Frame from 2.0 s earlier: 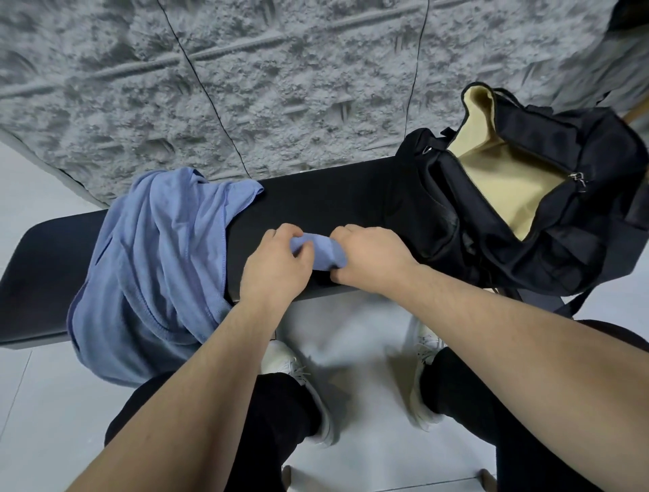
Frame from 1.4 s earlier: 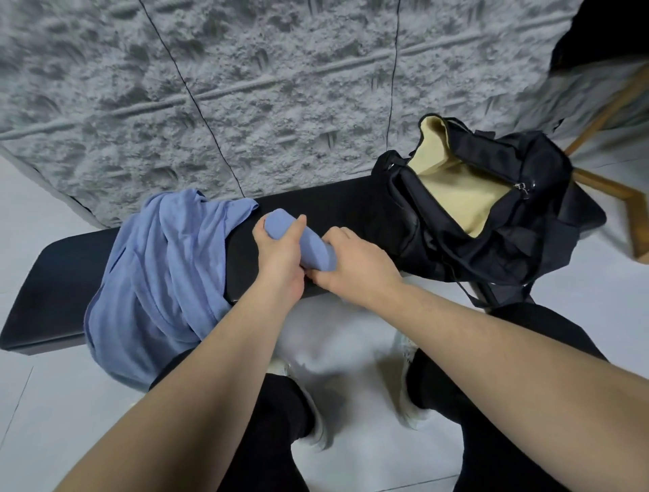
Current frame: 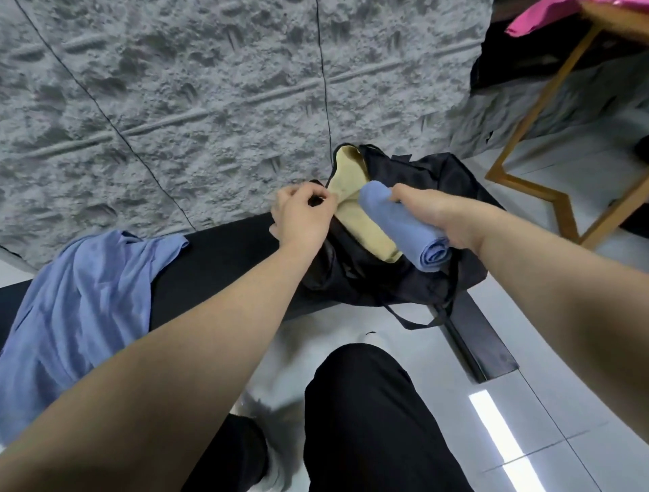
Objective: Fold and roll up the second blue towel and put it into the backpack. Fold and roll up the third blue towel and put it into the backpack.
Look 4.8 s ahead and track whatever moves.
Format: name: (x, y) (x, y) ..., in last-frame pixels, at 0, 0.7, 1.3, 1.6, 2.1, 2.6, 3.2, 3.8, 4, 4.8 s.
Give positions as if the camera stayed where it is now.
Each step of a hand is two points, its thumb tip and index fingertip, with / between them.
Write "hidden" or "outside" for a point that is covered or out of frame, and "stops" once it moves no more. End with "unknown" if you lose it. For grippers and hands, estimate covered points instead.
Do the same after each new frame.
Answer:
rolled blue towel: (404, 225) (358, 227) (343, 217) stops
loose blue towel: (114, 289) (114, 289) (114, 289) (114, 289) (114, 289) (114, 289) (114, 289) (114, 289) (114, 289) (192, 293)
left hand: (337, 193)/(336, 198) (315, 211)/(325, 185) (329, 219)/(298, 190) (330, 223)/(305, 205) (335, 223)/(316, 212) (320, 225)/(297, 213) (192, 286)/(194, 276) (74, 326)/(43, 320) (57, 326)/(48, 311) (162, 256)/(178, 261)
right hand: (390, 195)/(392, 213) (352, 209)/(346, 217) (343, 208)/(344, 206) (349, 220)/(345, 225) (338, 220)/(342, 214) (343, 201)/(336, 214) (184, 265)/(187, 280) (172, 299)/(169, 310) (167, 297)/(158, 311) (168, 259)/(167, 268)

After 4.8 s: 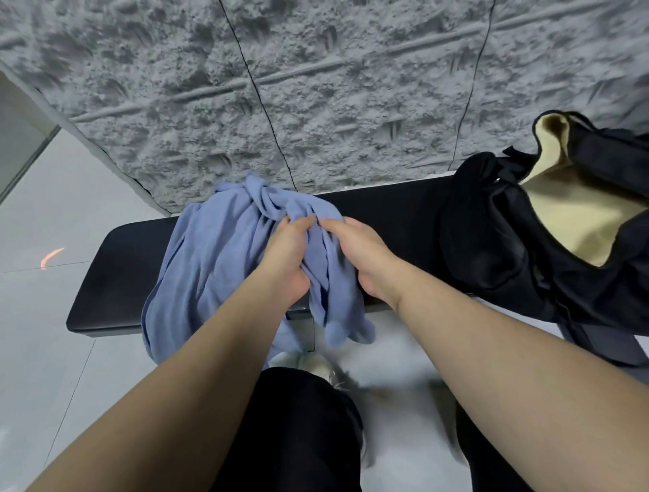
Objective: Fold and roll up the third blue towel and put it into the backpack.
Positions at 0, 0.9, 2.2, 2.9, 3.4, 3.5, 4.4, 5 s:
loose blue towel: (322, 259) (357, 244) (364, 252) (364, 255) (362, 247) (362, 250) (365, 249) (380, 241)
left hand: (313, 216)/(318, 223) (288, 219)/(290, 189) (348, 245)/(346, 238) (327, 301)/(339, 304) (285, 259)/(309, 257) (287, 268)/(308, 263) (325, 278)/(338, 279) (387, 280)/(396, 268)
right hand: (320, 221)/(315, 230) (418, 182)/(414, 176) (405, 254)/(391, 222) (406, 296)/(398, 295) (436, 266)/(432, 256) (440, 270)/(427, 259) (418, 284)/(417, 288) (417, 255)/(416, 265)

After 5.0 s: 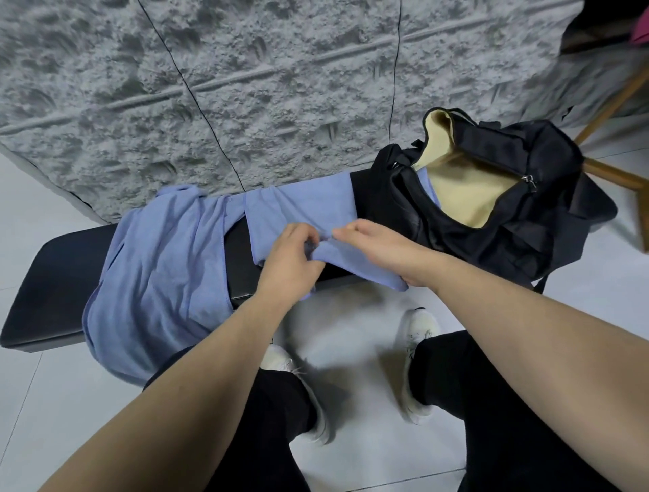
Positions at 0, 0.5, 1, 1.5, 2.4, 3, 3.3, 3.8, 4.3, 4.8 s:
left hand: (314, 257)/(320, 245) (271, 258)/(278, 253) (300, 287)/(281, 270) (240, 263)/(252, 255) (254, 266)/(263, 262) (305, 281)/(284, 263) (268, 271)/(264, 269) (262, 264)/(273, 253) (273, 274)/(272, 270) (276, 272)/(277, 262)
right hand: (332, 230)/(336, 240) (346, 256)/(342, 255) (367, 255)/(358, 260) (360, 263)/(352, 254) (372, 258)/(360, 257) (348, 274)/(341, 246) (375, 255)/(354, 254) (362, 254)/(349, 243) (375, 256)/(348, 252) (365, 262)/(360, 254)

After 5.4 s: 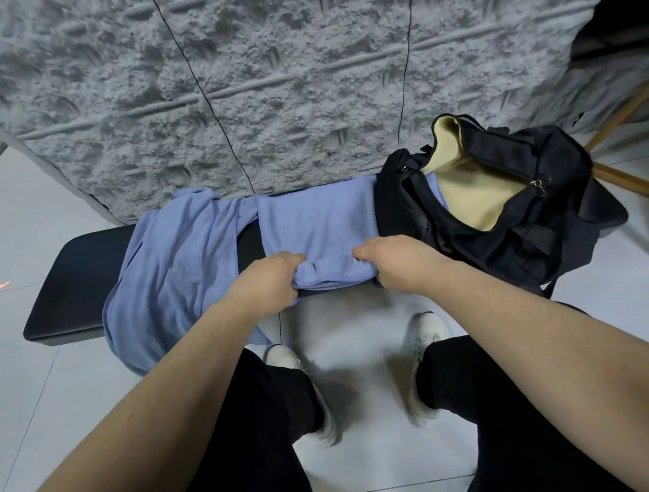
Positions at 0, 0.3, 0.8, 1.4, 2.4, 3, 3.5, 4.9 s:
loose blue towel: (319, 234) (320, 246) (326, 256) (321, 249) (322, 248) (326, 253) (324, 250) (323, 247)
left hand: (294, 294)/(293, 281) (308, 298)/(296, 279) (300, 258)/(302, 253) (243, 230)/(249, 232) (249, 211)/(251, 215) (258, 215)/(266, 210) (268, 202)/(282, 188) (310, 191)/(313, 193)
right hand: (381, 270)/(363, 264) (364, 284)/(358, 262) (360, 254)/(366, 248) (372, 207)/(364, 202) (365, 176)/(355, 173) (359, 189)/(350, 188) (336, 189)/(330, 191) (324, 196)/(328, 188)

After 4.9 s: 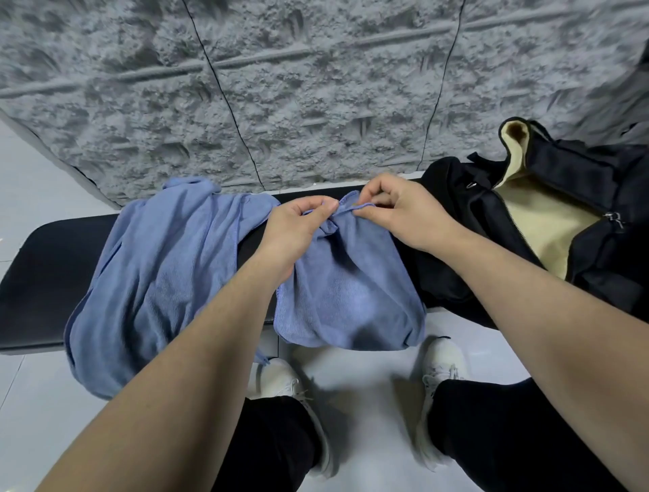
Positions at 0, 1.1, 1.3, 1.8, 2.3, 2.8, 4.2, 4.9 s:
loose blue towel: (347, 276) (320, 296) (320, 313) (329, 327) (320, 280) (302, 149) (321, 308) (320, 272)
left hand: (336, 203)/(339, 206) (228, 259)/(250, 228) (202, 266)/(224, 241) (171, 256)/(184, 254) (179, 206)/(188, 193) (139, 62)/(129, 66) (216, 347)/(211, 353) (227, 233)/(230, 242)
right hand: (354, 211)/(361, 204) (403, 241)/(423, 236) (427, 253)/(438, 236) (467, 236)/(490, 234) (453, 158)/(443, 168) (458, 27)/(446, 25) (438, 338)/(431, 346) (399, 224)/(413, 234)

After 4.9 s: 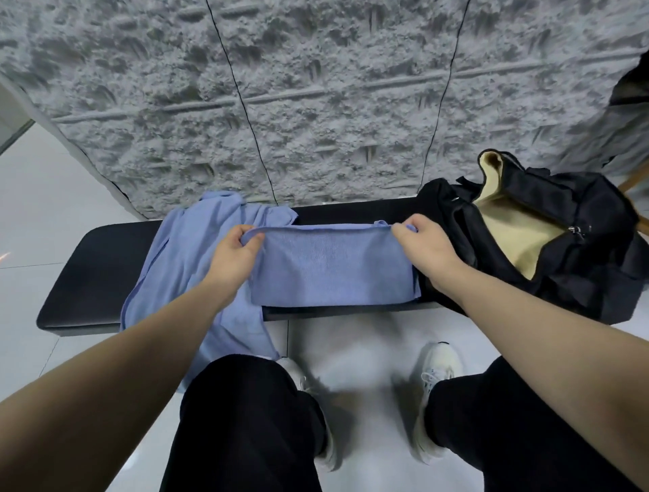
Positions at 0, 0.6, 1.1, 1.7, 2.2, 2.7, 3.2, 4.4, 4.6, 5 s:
left hand: (260, 233)/(261, 240) (275, 225)/(273, 229) (312, 221)/(316, 214) (356, 239)/(354, 227) (351, 246)/(355, 227) (352, 243)/(354, 228) (360, 228)/(358, 215) (321, 249)/(313, 245) (296, 251)/(285, 241) (283, 261)/(272, 242)
right hand: (397, 229)/(408, 236) (387, 217)/(394, 222) (379, 219)/(384, 224) (386, 222)/(371, 216) (390, 223)/(376, 223) (410, 214)/(396, 207) (372, 224)/(374, 211) (359, 231)/(348, 215) (359, 234)/(352, 209) (366, 241)/(361, 235)

